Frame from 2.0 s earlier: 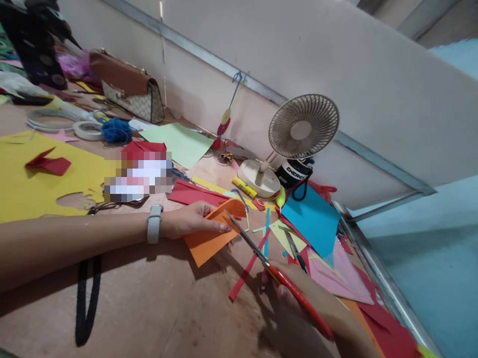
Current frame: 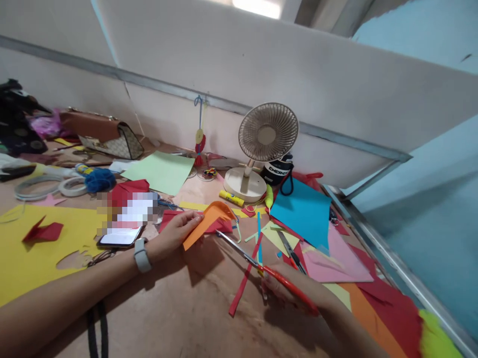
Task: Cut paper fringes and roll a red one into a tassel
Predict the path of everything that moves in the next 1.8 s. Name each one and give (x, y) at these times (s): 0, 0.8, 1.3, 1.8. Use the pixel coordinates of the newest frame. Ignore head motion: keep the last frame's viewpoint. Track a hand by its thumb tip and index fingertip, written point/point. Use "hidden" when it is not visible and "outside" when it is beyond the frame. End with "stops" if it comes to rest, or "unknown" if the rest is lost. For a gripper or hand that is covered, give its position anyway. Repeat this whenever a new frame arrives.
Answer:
orange paper: (207, 223) (211, 236) (214, 249) (213, 250)
red and yellow handled scissors: (262, 267) (248, 282) stops
left hand: (206, 218)/(204, 226) (212, 226)/(206, 231) (212, 234)/(206, 240) (213, 237)/(207, 242)
right hand: (257, 279)/(269, 298) (246, 316)/(259, 294) (244, 314)/(255, 288) (241, 311)/(254, 291)

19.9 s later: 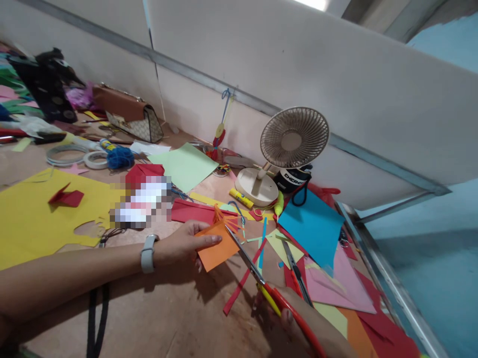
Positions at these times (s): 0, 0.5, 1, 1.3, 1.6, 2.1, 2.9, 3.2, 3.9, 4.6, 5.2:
right hand: (275, 303)/(263, 316) (272, 310)/(263, 315) (270, 305)/(263, 319) (267, 305)/(261, 315) (278, 308)/(261, 304) (280, 312)/(261, 310) (270, 331)/(260, 297) (270, 323)/(262, 309) (268, 314)/(258, 302) (265, 321)/(254, 298) (262, 301)/(253, 305)

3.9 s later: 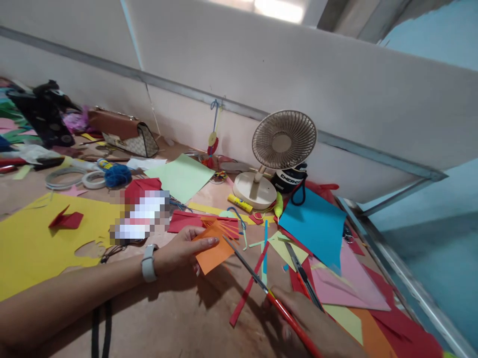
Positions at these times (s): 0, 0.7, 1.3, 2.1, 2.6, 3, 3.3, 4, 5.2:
left hand: (217, 240)/(223, 245) (219, 249)/(227, 256) (219, 250)/(226, 257) (216, 237)/(223, 242) (217, 239)/(221, 246) (217, 241)/(222, 245) (217, 242)/(223, 245) (218, 240)/(224, 243) (219, 247)/(226, 254)
right hand: (273, 321)/(264, 310) (271, 329)/(259, 306) (265, 309)/(259, 314) unknown

